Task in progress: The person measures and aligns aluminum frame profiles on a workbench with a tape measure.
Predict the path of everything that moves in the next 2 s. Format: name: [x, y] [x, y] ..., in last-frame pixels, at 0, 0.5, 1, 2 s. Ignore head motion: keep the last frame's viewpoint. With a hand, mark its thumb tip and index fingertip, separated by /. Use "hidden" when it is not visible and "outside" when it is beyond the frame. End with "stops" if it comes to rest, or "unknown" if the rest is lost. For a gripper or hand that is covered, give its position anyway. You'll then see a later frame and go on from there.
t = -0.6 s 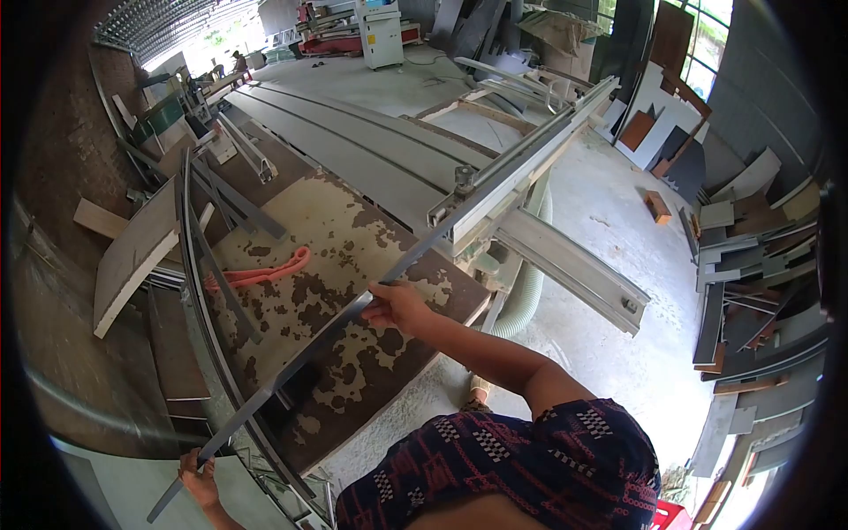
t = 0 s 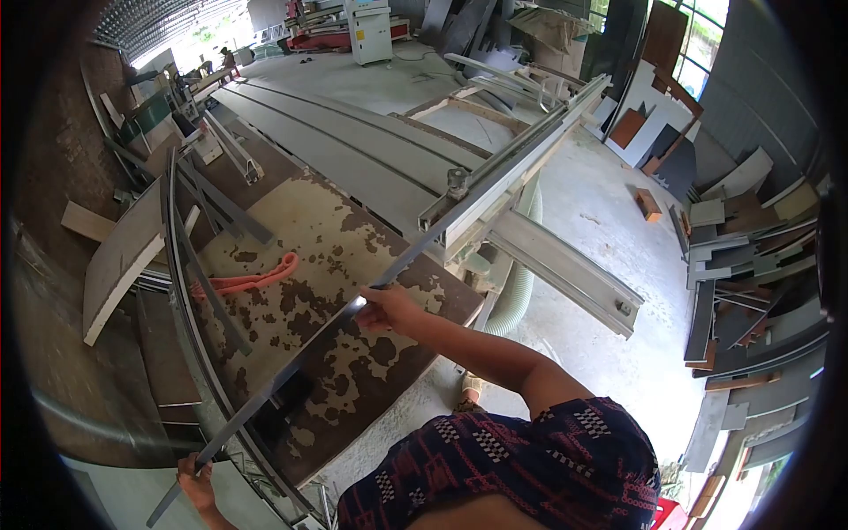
long thin gray strip: [372, 290] [384, 284] [386, 280] [415, 251]
left hand: [210, 464]/[196, 458] [209, 470]/[200, 461] [220, 459]/[207, 450] [258, 424]/[242, 414]
right hand: [361, 287]/[363, 298] [370, 282]/[368, 298] [389, 268]/[385, 281] [429, 232]/[429, 237]

